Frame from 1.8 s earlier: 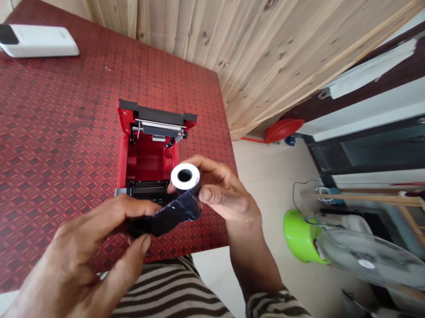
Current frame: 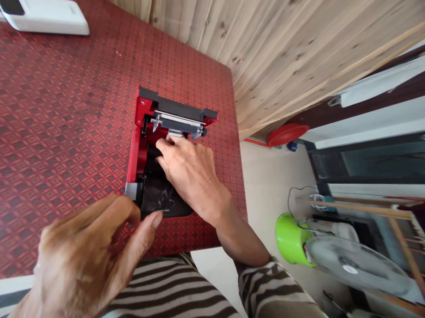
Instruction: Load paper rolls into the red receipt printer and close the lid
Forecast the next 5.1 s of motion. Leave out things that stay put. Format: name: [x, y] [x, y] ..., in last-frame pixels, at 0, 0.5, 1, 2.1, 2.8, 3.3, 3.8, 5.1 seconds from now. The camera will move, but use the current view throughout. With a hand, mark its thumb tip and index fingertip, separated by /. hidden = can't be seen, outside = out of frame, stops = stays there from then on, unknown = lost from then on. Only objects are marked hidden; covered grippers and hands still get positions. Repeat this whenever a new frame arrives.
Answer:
black paper roll with white ends: [157, 162] [156, 161] [163, 158] [169, 159] [181, 163] [181, 165] [179, 167] hidden
left hand: [146, 216]/[132, 225] [114, 185]/[106, 197] unknown
right hand: [166, 151]/[160, 152] [167, 149]/[161, 154] [176, 207]/[176, 183] [176, 213]/[165, 209] [182, 228]/[170, 214] [180, 224]/[170, 214] [191, 218]/[173, 205] [170, 188]/[162, 178]

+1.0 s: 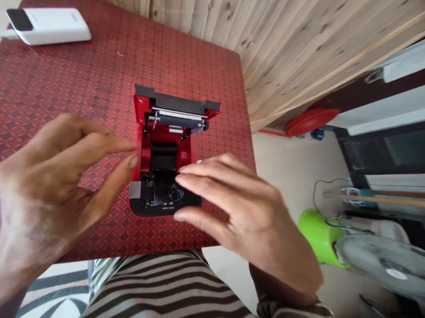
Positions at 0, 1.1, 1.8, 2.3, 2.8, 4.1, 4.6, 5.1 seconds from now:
red and black receipt printer with hinged lid: [167, 157] [167, 157] [167, 157] [167, 157] [167, 157] [163, 163] [166, 166] [174, 171]
black paper roll with white ends: [163, 156] [171, 157] [183, 160] [183, 162] [181, 165] hidden hidden hidden
right hand: [177, 205]/[177, 181] [178, 211]/[168, 207] [185, 226]/[173, 212] [183, 222]/[173, 212] [193, 216]/[176, 203] [171, 186]/[163, 177] [176, 194]/[164, 181] [214, 200]/[204, 190]

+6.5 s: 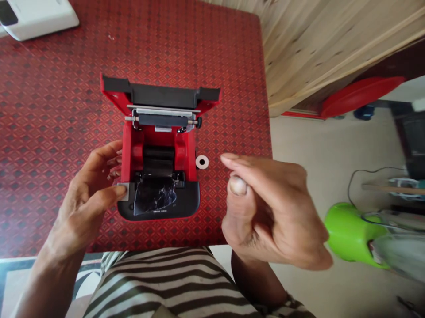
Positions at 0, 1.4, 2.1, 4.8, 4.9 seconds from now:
black paper roll with white ends: [159, 160] [154, 154] [157, 159] [206, 178] [204, 177]
left hand: [126, 182]/[125, 143] [120, 150]/[123, 138] [120, 148]/[122, 139] unknown
right hand: [235, 177]/[225, 161] [157, 158]/[148, 153] [158, 165]/[151, 157] [211, 178]/[219, 171] [210, 176]/[217, 171]

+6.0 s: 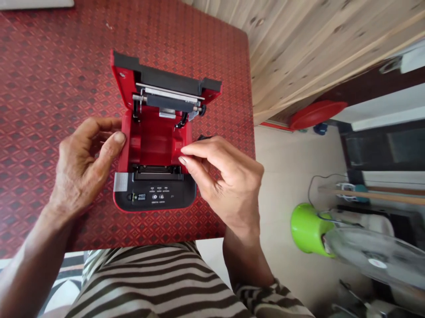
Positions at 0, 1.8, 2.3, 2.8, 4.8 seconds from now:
black paper roll with white ends: hidden [198, 153] [242, 142] [211, 136] hidden
right hand: [186, 158]/[178, 159] [195, 157]/[200, 150] [254, 146]/[256, 112] [227, 134]/[218, 124] [211, 172]/[239, 134]

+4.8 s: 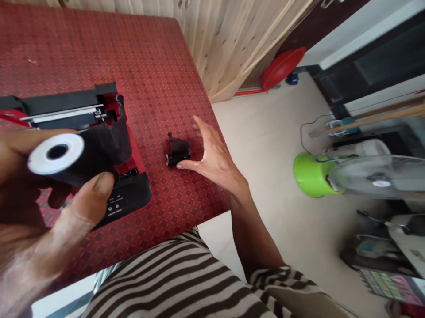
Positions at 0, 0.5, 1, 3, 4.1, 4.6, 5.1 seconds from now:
black paper roll with white ends: [177, 156] [180, 164] [172, 180] hidden hidden hidden hidden
black paper roll with white ends: hidden hidden [57, 178] [102, 214] [113, 199] [94, 165] [100, 164]
right hand: [176, 166]/[186, 124] [176, 176]/[177, 164] [166, 190]/[167, 180] [45, 289]/[75, 214] [121, 206]/[107, 180] [102, 167]/[87, 160] [108, 163]/[107, 163]

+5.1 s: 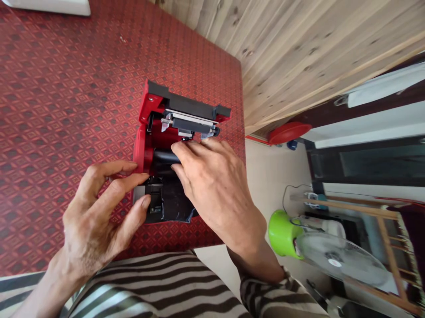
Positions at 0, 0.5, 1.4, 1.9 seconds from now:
black paper roll with white ends: [169, 158] [167, 151] [166, 150] [167, 142]
right hand: [179, 161]/[173, 159] [181, 154]/[169, 144] [178, 148]/[167, 140] [183, 149]/[173, 142]

